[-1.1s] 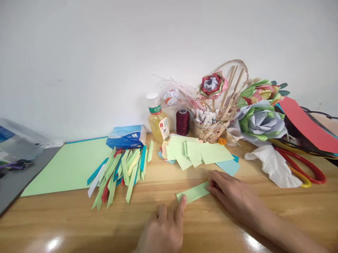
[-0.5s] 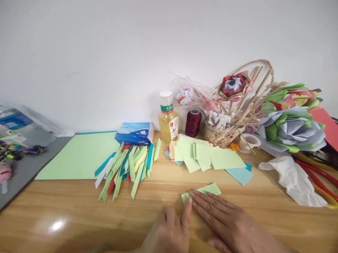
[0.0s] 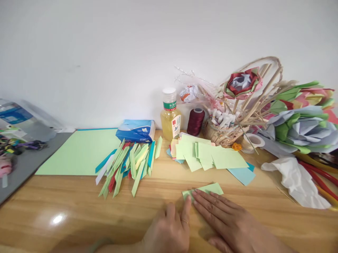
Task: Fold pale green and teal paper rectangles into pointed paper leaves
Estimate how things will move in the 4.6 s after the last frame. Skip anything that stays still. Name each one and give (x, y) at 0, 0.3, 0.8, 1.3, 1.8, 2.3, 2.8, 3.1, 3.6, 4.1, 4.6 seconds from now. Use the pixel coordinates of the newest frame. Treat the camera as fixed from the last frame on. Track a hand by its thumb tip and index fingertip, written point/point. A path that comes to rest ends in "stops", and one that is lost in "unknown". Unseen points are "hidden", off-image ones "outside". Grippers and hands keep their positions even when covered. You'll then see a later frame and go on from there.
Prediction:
pale green folded paper rectangle: (203, 191) (203, 191) (200, 193) (205, 197) (203, 199) (202, 197) (202, 199) (202, 199) (197, 194) (192, 193) (199, 201)
left hand: (180, 217)/(186, 198) (185, 217)/(188, 199) (187, 220)/(188, 207) (191, 214)/(200, 205) (189, 219)/(196, 212) (178, 222)/(192, 212) (173, 225)/(190, 213) (173, 233)/(191, 213) (190, 214)/(191, 205) (184, 200)/(186, 201) (188, 198)/(192, 203)
right hand: (210, 235)/(191, 203) (210, 238)/(192, 203) outside/(208, 200) outside/(210, 194) outside/(215, 194) (251, 252)/(228, 182) outside/(206, 211) outside/(218, 196) (209, 204)/(200, 191) (203, 201)/(196, 196) (206, 202)/(198, 204)

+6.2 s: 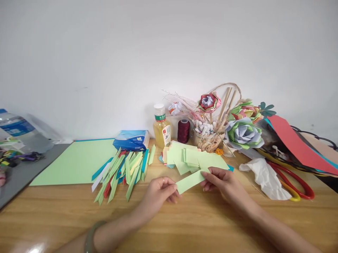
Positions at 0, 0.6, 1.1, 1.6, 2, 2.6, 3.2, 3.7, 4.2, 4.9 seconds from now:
pale green folded paper rectangle: (191, 181) (187, 190) (192, 187) (185, 188) (178, 194) (187, 192) (190, 190) stops
left hand: (179, 182)/(176, 190) (183, 202)/(186, 185) (184, 190)/(184, 188) (181, 188)/(173, 167) (188, 203)/(185, 186) (181, 203)/(186, 181) (178, 207)/(178, 209) (176, 213)/(178, 216) (177, 213)/(180, 215) (180, 213)/(182, 213)
right hand: (201, 171)/(203, 183) (194, 182)/(188, 183) (193, 191)/(191, 182) (195, 186)/(201, 199) (192, 203)/(190, 209) (196, 211)/(184, 210) (194, 201)/(192, 206) (191, 204)/(193, 210) (191, 199)/(194, 209) (192, 198)/(194, 208)

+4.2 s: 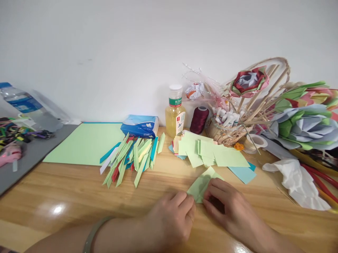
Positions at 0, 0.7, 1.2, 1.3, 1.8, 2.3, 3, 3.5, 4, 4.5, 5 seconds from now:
pale green folded paper rectangle: (202, 184) (203, 184) (203, 183) (203, 183) (204, 185) (201, 198) (216, 220) stops
left hand: (190, 208)/(191, 210) (192, 208)/(194, 208) (194, 207)/(194, 208) (193, 208)/(194, 208) (191, 207)/(194, 204) (188, 196)/(189, 193) (193, 204)/(198, 198) (191, 202)/(199, 195) (191, 204)/(197, 197) stops
right hand: (206, 196)/(208, 206) (206, 195)/(208, 205) (206, 194)/(209, 204) (207, 195)/(209, 204) (208, 195)/(212, 202) (204, 246)/(191, 208) (210, 193)/(206, 191) (209, 189)/(206, 192) (213, 199)/(203, 198) (216, 202)/(204, 199) (216, 205)/(207, 204)

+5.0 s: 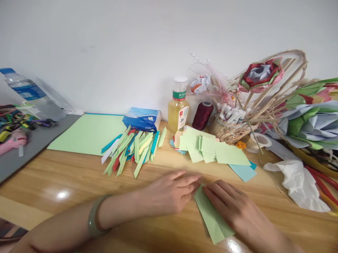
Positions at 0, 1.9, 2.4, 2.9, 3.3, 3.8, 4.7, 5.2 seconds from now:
pale green folded paper rectangle: (212, 215) (209, 184) (206, 184) (206, 182) (205, 182) (205, 181) (207, 183) (210, 187)
left hand: (190, 198)/(195, 190) (194, 201)/(199, 199) (191, 199)/(193, 196) (192, 203)/(194, 201) (193, 204)/(194, 202) (192, 202)/(195, 201) (190, 198)/(195, 191) (195, 202)/(199, 198)
right hand: (214, 199)/(205, 198) (220, 194)/(212, 198) (213, 199)/(209, 205) (210, 193)/(211, 202) (211, 191)/(215, 201) (209, 191)/(213, 199) (216, 205)/(206, 204) (222, 188)/(210, 179)

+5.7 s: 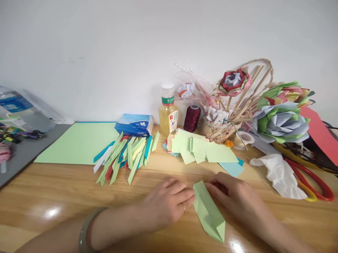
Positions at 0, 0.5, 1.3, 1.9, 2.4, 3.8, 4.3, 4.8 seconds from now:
pale green folded paper rectangle: (209, 211) (207, 213) (202, 214) (200, 212) (198, 213) (200, 215) (182, 211) (182, 207)
left hand: (190, 202)/(195, 198) (189, 201)/(195, 197) (198, 204)/(186, 191) (187, 189)/(186, 192) (186, 191)/(185, 200) (187, 189)/(190, 194) (185, 188)/(190, 193) (185, 198)/(183, 187)
right hand: (208, 183)/(212, 191) (206, 189)/(199, 191) (204, 191)/(198, 190) (205, 191)/(198, 193) (204, 194)/(196, 195) (201, 188)/(198, 194) (200, 195)/(189, 189) (199, 198)/(204, 201)

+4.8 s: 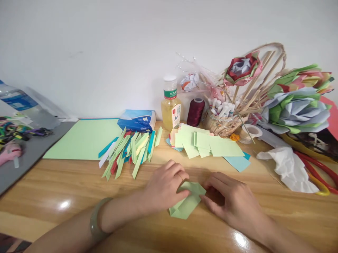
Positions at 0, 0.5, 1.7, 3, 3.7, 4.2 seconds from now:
pale green folded paper rectangle: (187, 200) (187, 200) (188, 202) (188, 202) (209, 206) (210, 207)
left hand: (190, 192)/(187, 181) (187, 181)/(188, 186) (191, 185)/(187, 189) (185, 187)/(183, 190) (193, 190)/(189, 193) (192, 191)/(189, 193)
right hand: (204, 191)/(208, 194) (204, 188)/(200, 184) (204, 191)/(196, 185) (206, 192)/(199, 185) (206, 181)/(203, 185) (209, 189)/(201, 188)

